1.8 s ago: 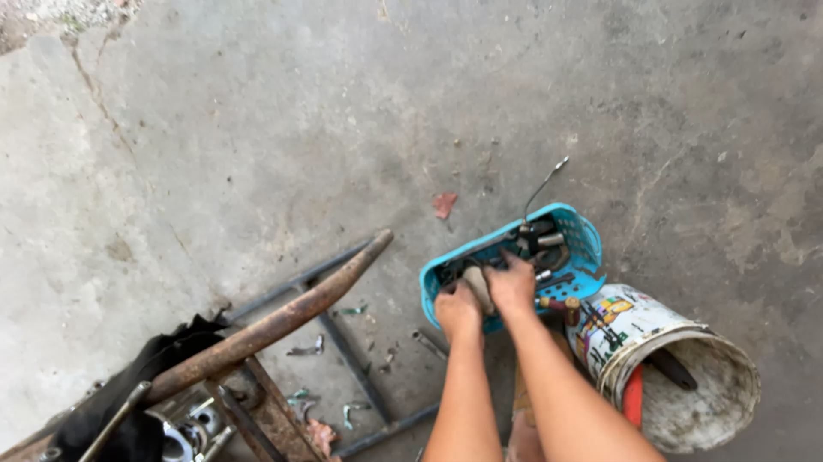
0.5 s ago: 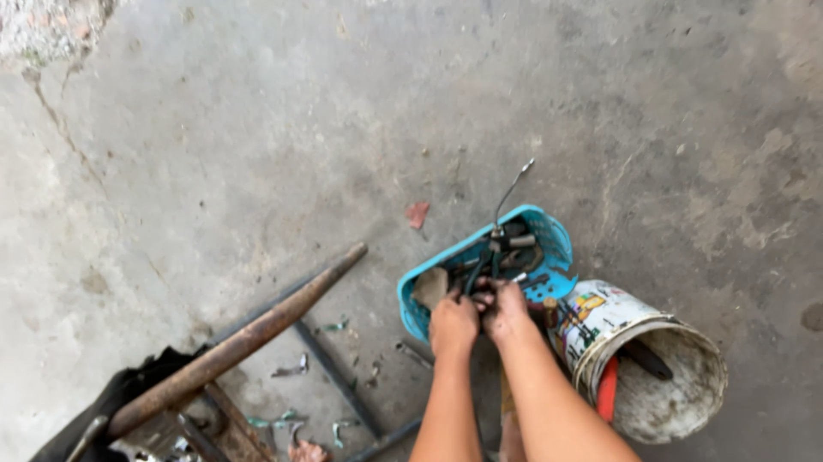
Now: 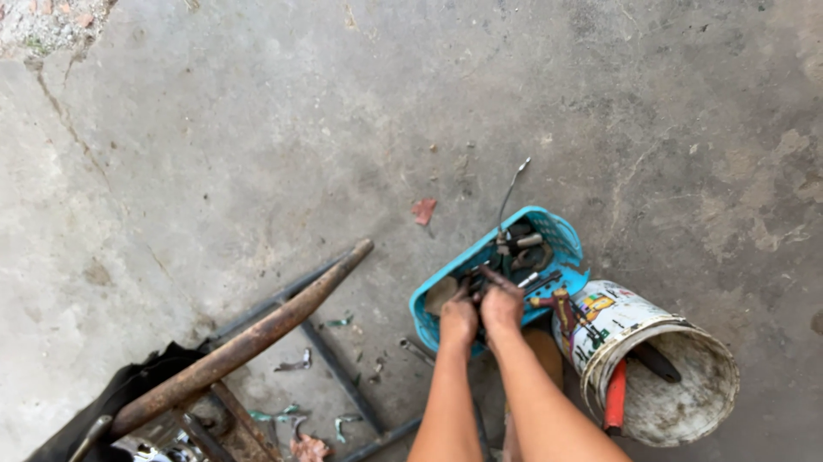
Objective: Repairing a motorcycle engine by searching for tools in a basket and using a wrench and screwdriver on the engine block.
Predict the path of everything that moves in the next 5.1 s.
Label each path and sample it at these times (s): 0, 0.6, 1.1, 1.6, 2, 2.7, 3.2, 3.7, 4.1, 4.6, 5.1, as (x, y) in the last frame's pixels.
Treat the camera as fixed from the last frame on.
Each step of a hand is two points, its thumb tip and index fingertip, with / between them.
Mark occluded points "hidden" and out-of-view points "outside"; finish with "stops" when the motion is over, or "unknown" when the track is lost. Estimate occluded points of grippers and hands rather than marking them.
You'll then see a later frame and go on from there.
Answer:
dull steel combination wrench: hidden hidden hidden hidden hidden (498, 271) outside outside outside outside outside
left hand: (473, 299)/(470, 297) (469, 299)/(464, 301) (462, 310)/(455, 306) (463, 304)/(458, 297) (460, 297)/(455, 296) (501, 316)/(501, 277) outside unknown
right hand: (487, 288)/(483, 268) (474, 291)/(462, 295) (463, 295)/(449, 303) (460, 291)/(449, 294) (466, 286)/(457, 286) (504, 295)/(515, 261) outside outside outside outside outside

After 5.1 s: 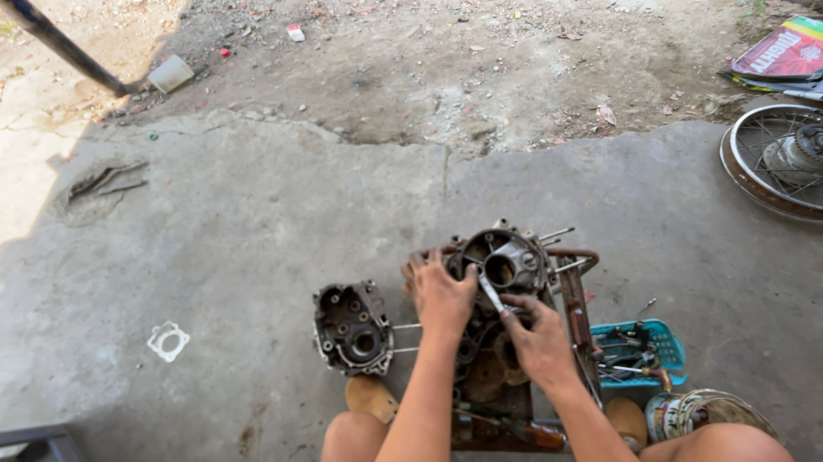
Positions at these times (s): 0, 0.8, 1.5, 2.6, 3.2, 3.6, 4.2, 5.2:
dull steel combination wrench: (494, 298) (587, 330) (636, 349) (596, 337) (581, 342) stops
left hand: (471, 270)/(452, 253) (617, 280)/(591, 283) (639, 362)/(636, 350) (593, 342)/(593, 336) (588, 348)/(586, 342) (581, 338)/(579, 334) (596, 337)/(594, 337) (562, 357)/(564, 368)
right hand: (508, 317)/(502, 305) (591, 369)/(581, 360) (633, 390)/(629, 373) (582, 361)/(585, 355) (574, 368)/(575, 364) (614, 387)/(616, 383) (626, 389)/(623, 379) (561, 376)/(566, 375)

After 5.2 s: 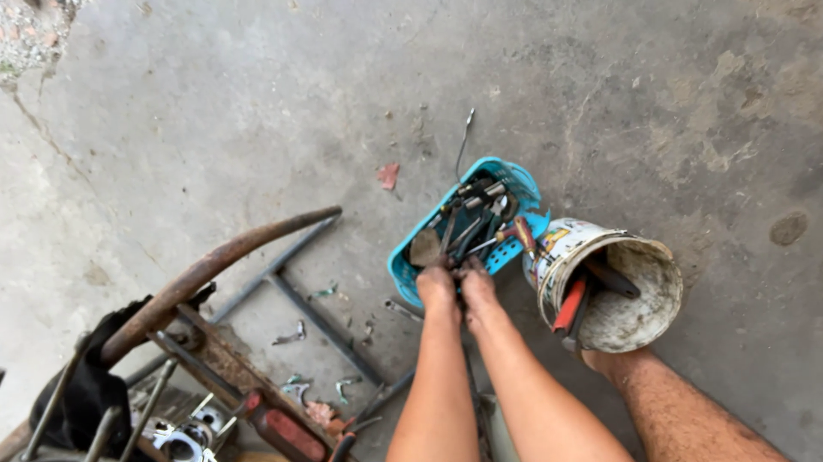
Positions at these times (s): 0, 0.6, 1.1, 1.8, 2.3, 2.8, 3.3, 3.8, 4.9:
blue plastic tool basket: (468, 231) (468, 231) (478, 247) (484, 228) (502, 238) stops
flat tan scrap piece: (426, 248) (426, 248) (431, 246) (437, 244) (465, 247) (471, 248) (476, 249) (463, 241) (463, 241)
brown T-handle screwdriver: (514, 232) (514, 232) (514, 232) (521, 200) (504, 193) (504, 191) (545, 219) stops
left hand: (448, 260)/(458, 262) (435, 259)/(435, 254) (445, 265)/(443, 260) (439, 265)/(423, 246) (444, 255)/(444, 251) (448, 245)/(446, 240) (471, 265)/(469, 253) (439, 275)/(443, 271) (434, 275)/(443, 270)
right hand: (459, 279)/(466, 258) (448, 276)/(456, 264) (469, 285)/(489, 262) (488, 254)/(514, 223) (483, 257)/(494, 237) (473, 253)/(472, 238) (488, 267)/(516, 244) (447, 269)/(442, 245) (454, 255)/(446, 248)

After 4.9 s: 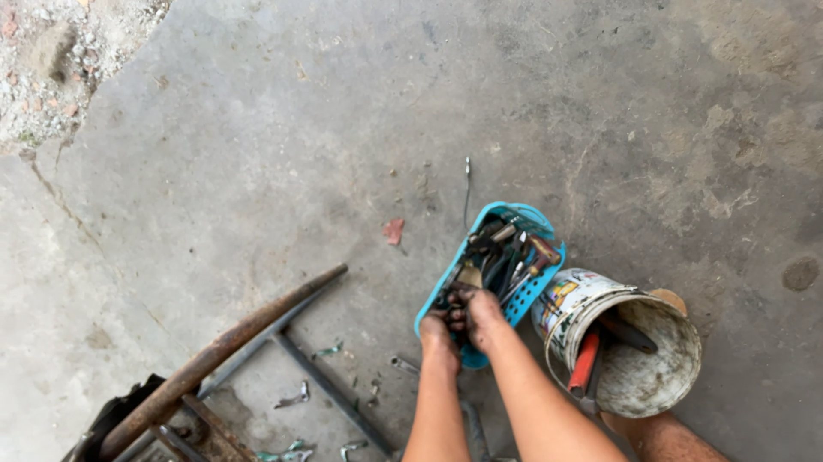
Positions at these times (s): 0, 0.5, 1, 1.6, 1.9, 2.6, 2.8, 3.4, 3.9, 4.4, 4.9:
shiny silver combination wrench: hidden hidden (465, 284) (492, 284) outside outside outside outside outside outside outside
left hand: (443, 311)/(451, 306) (438, 300)/(445, 299) (445, 304)/(449, 305) (476, 322)/(485, 305) outside outside outside outside outside outside outside
right hand: (463, 292)/(454, 284) (466, 291)/(456, 286) (469, 299)/(458, 296) (488, 349)/(470, 361) outside outside outside outside outside outside outside

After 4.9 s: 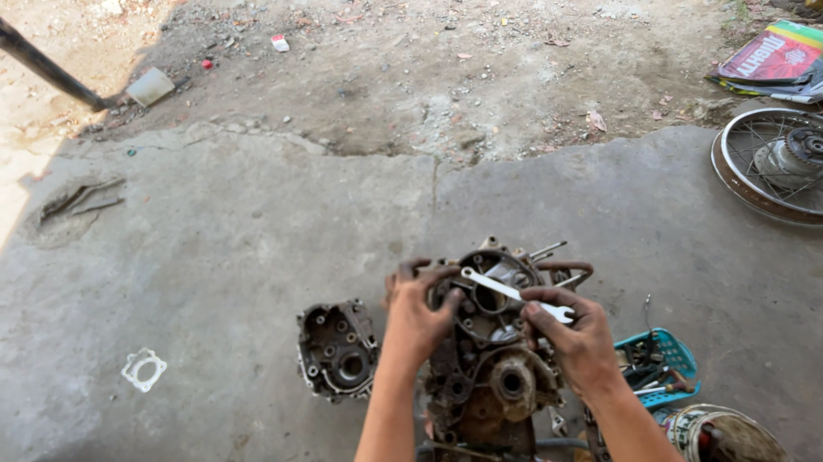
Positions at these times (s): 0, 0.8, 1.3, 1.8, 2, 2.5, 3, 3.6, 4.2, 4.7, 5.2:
shiny silver combination wrench: (514, 294) (509, 285) (484, 317) (476, 312) (485, 314) (484, 313) (474, 316) (493, 333) (544, 335) (530, 341) (527, 331)
left hand: (459, 296)/(461, 271) (494, 332)/(494, 324) (448, 292)/(433, 271) (456, 294)/(439, 276) (458, 292)/(443, 274) (449, 284)/(453, 267) (456, 296)/(448, 265) (459, 293)/(450, 268) (458, 284)/(462, 255) (486, 323)/(479, 295) (497, 347)/(481, 326)
right hand: (530, 311)/(522, 298) (504, 302)/(498, 316) (498, 336)/(493, 320) (492, 330)/(489, 325) (504, 329)/(499, 319) (503, 328)/(495, 319) (487, 334)/(483, 321) (494, 357)/(508, 348) (533, 346)/(553, 363) (551, 338)/(548, 345) (528, 341)/(547, 344)

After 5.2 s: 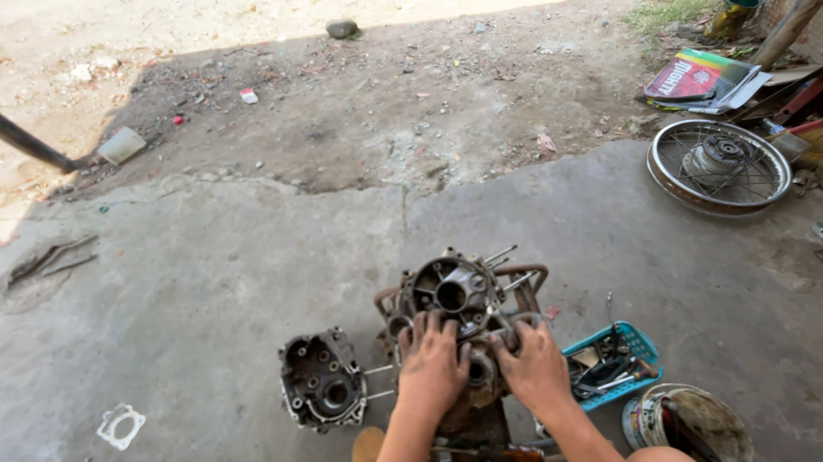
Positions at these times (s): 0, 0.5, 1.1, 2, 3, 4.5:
engine crankcase with long studs: (454, 336) (456, 338) (453, 342) (451, 343) (457, 345) (480, 349)
left hand: (466, 348)/(450, 331) (429, 319)/(391, 303) (421, 327)/(388, 293) (419, 331)/(396, 290) (424, 335)/(392, 306) (444, 370)/(386, 366)
right hand: (495, 341)/(513, 342) (500, 329)/(518, 321) (498, 333)/(514, 308) (497, 334)/(510, 312) (505, 337)/(491, 320) (503, 288)/(493, 273)

